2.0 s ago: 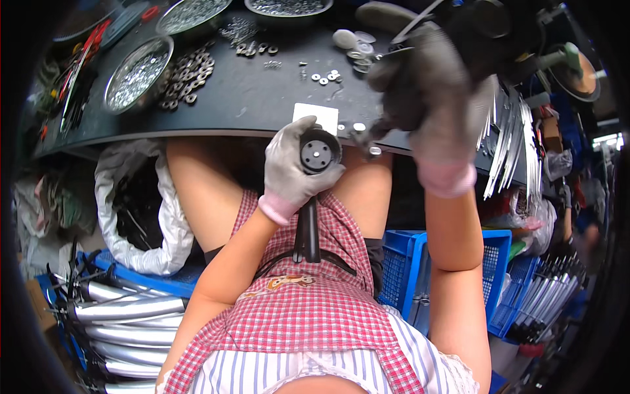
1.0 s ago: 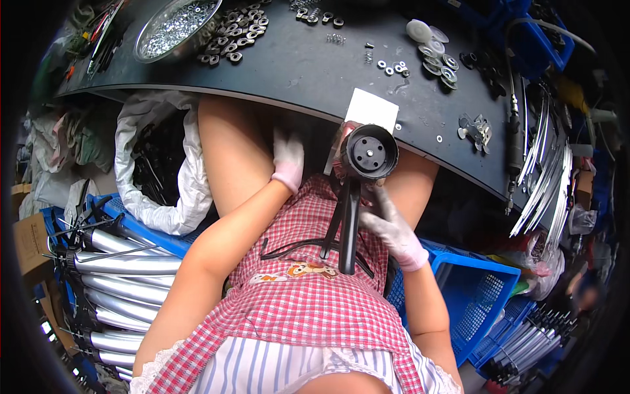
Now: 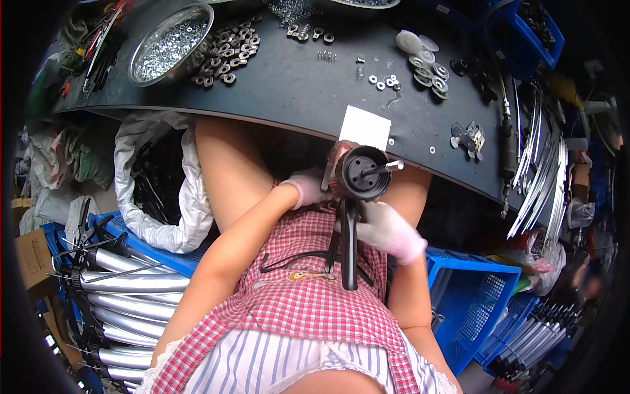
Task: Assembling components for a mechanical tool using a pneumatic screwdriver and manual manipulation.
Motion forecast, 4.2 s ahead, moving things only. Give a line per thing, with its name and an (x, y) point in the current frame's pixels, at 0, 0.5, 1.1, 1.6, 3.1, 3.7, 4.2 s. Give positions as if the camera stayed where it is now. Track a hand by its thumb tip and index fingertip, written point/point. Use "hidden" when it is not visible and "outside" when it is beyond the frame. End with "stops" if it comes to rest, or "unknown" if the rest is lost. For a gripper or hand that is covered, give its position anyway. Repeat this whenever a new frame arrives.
long metal plunger rod: (380, 169) (386, 173) (385, 172) (386, 174) hidden (343, 158) (346, 160)
small steel hex nut: hidden hidden (387, 171) (386, 173) hidden (337, 154) (347, 160)
left hand: (330, 192)/(327, 186) (385, 181)/(393, 162) (385, 180)/(386, 163) (386, 179)/(388, 160) (381, 178)/(378, 163) (361, 176)/(355, 165) (364, 163)/(369, 154)
right hand: (352, 209)/(354, 208) (381, 97)/(385, 87) (399, 177)/(396, 158) (399, 180)/(387, 158) (379, 176)/(381, 155) (350, 171)/(365, 144) (394, 189)/(390, 150)

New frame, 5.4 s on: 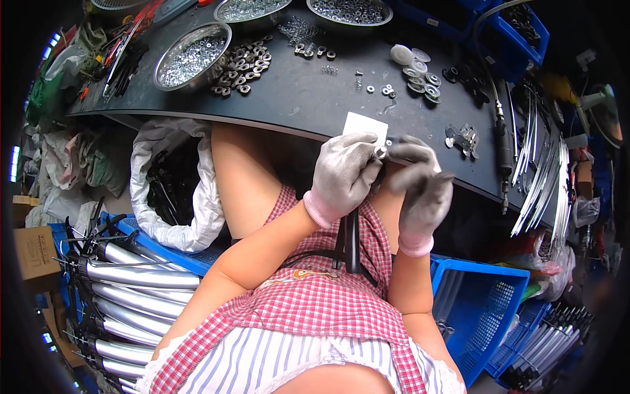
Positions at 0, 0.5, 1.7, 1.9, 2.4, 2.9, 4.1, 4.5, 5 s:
long metal plunger rod: (379, 154) (374, 156) (373, 169) (372, 168) (379, 160) (372, 164) (382, 159) (382, 159) (387, 156)
small steel hex nut: (381, 153) (376, 155) (373, 168) (373, 168) hidden hidden hidden hidden hidden
round metal piston disc: hidden (429, 60) (436, 84) (432, 85) (385, 148) (378, 154) (382, 153) stops
white plastic piston disc: (402, 54) (402, 54) (402, 54) (402, 54) (402, 54) (402, 54) (454, 117) (412, 193) (405, 181)
left hand: (379, 165)/(376, 151) (377, 163)/(375, 155) (382, 172)/(374, 167) (382, 172)/(373, 163) (391, 196)/(375, 132) (382, 190)/(376, 142) (396, 185)/(387, 134) (377, 180)/(377, 151) (372, 169)/(371, 159)
right hand: (444, 188)/(386, 149) (435, 174)/(391, 150) (437, 85)/(445, 79) (433, 101)/(431, 83) (376, 180)/(385, 156) (421, 83)/(424, 72) (459, 116)/(444, 89) (415, 174)/(405, 176) (367, 166)/(373, 150)

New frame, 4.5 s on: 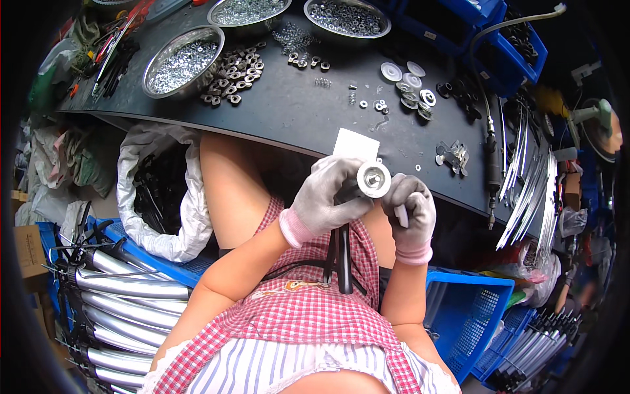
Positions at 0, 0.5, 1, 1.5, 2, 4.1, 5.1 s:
white plastic piston disc: (402, 214) (396, 203) (388, 190) (378, 173) (377, 175) (379, 181) (374, 177)
left hand: (367, 201)/(368, 172) (362, 189)/(362, 179) (361, 186)/(359, 178) (359, 188)/(357, 182) (362, 193)/(351, 138) (398, 211)/(387, 157) (387, 214)/(376, 146)
right hand: (405, 194)/(395, 197) (359, 187)/(365, 171) (367, 188)/(380, 151) (396, 155)/(396, 103) (410, 139)/(419, 103) (391, 189)/(391, 168) (376, 215)/(377, 178)

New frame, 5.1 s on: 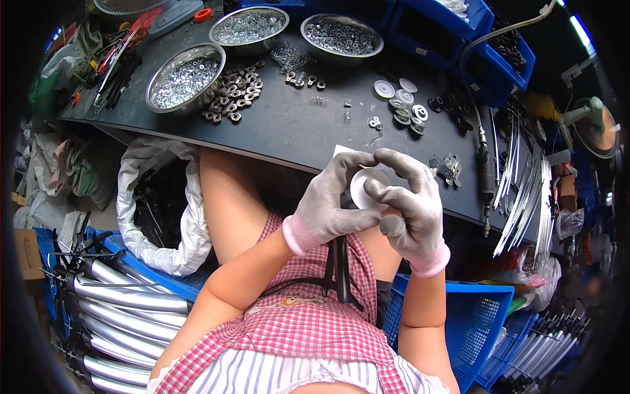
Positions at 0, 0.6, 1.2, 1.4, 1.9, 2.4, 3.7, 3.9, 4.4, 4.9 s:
black caulking gun handle: (341, 242) (341, 242) (341, 242) (341, 242) (341, 242) (341, 242) (379, 260) (484, 306) (492, 274) (502, 195)
long metal plunger rod: hidden (369, 190) (369, 190) (371, 190) hidden hidden hidden (430, 290) (444, 273) (436, 213)
white plastic piston disc: (368, 190) (369, 190) (369, 190) (369, 190) (348, 183) hidden hidden hidden (551, 277) (544, 187)
left hand: (382, 225)/(369, 160) (363, 202)/(363, 188) (361, 202)/(362, 186) (357, 202)/(364, 187) (348, 198)/(354, 195) (347, 193)/(356, 189) (366, 250)/(371, 204) (366, 263)/(381, 237) (317, 261)/(314, 263) (330, 248)/(319, 244)
right hand: (371, 224)/(371, 190) (449, 196)/(401, 180) (421, 205)/(375, 186) (392, 202)/(391, 153) (364, 212)/(365, 180) (347, 206)/(357, 175) (431, 244)/(424, 225) (570, 333)/(571, 321) (571, 279)/(547, 242) (531, 252)/(542, 232)

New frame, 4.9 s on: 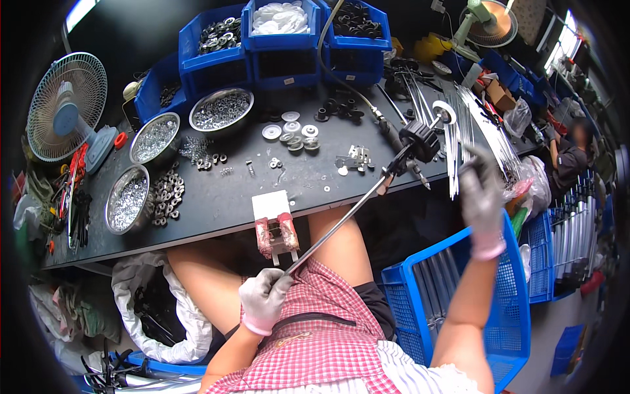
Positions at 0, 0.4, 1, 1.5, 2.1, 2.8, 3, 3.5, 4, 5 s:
black caulking gun handle: (413, 148) (388, 121) (325, 227) (174, 227) (90, 251) (243, 234) (279, 251) (262, 253) (282, 237) (297, 265)
long metal plunger rod: (362, 201) (345, 193) (401, 132) hidden hidden (311, 86) (361, 147) (335, 180) hidden hidden
white plastic piston disc: (444, 112) (418, 75) (483, 33) hidden hidden (370, 25) (434, 78) hidden hidden hidden
aluminium barrel tube: hidden hidden hidden hidden hidden (537, 249) (533, 173) (442, 99) (403, 174) (402, 200)
left hand: (290, 277)/(283, 279) (289, 282)/(291, 280) (284, 290)/(279, 255) (157, 238)/(161, 222) (98, 282)/(101, 275) (219, 243)/(229, 250) (257, 258)/(264, 267) (230, 266)/(243, 260) (263, 232)/(269, 242) (282, 262)/(284, 279)
right hand: (465, 172)/(465, 149) (365, 167)/(400, 139) (303, 262)/(311, 239) (443, 280)/(441, 279) (435, 293)/(445, 286) (550, 246)/(541, 231) (555, 175)/(540, 156) (470, 86)/(444, 76) (365, 226)/(343, 161) (364, 260)/(327, 202)

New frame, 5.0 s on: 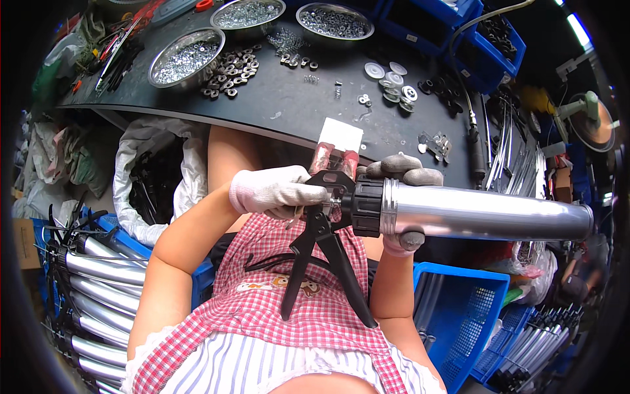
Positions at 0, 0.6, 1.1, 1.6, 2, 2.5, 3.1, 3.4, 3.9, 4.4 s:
black caulking gun handle: (333, 209) (330, 211) (334, 197) (310, 171) hidden hidden hidden (308, 192) (301, 171) (269, 168)
aluminium barrel tube: (487, 214) (485, 224) (466, 202) (397, 187) (386, 229) (395, 229) (393, 225) (386, 212) (412, 180) (393, 181)
black ribbed end cap: hidden hidden hidden hidden hidden hidden hidden hidden (462, 243) (479, 225)
left hand: (324, 199)/(314, 217) (326, 201)/(318, 221) (357, 199)/(390, 147) (302, 167)/(331, 127) (280, 191)/(307, 138) (311, 169)/(320, 133) (306, 185)/(314, 137) (287, 186)/(316, 144) (307, 156)/(331, 124) (284, 159)/(304, 128)
right hand: (420, 247)/(416, 169) (405, 261)/(399, 182) (380, 200)/(364, 173) unknown

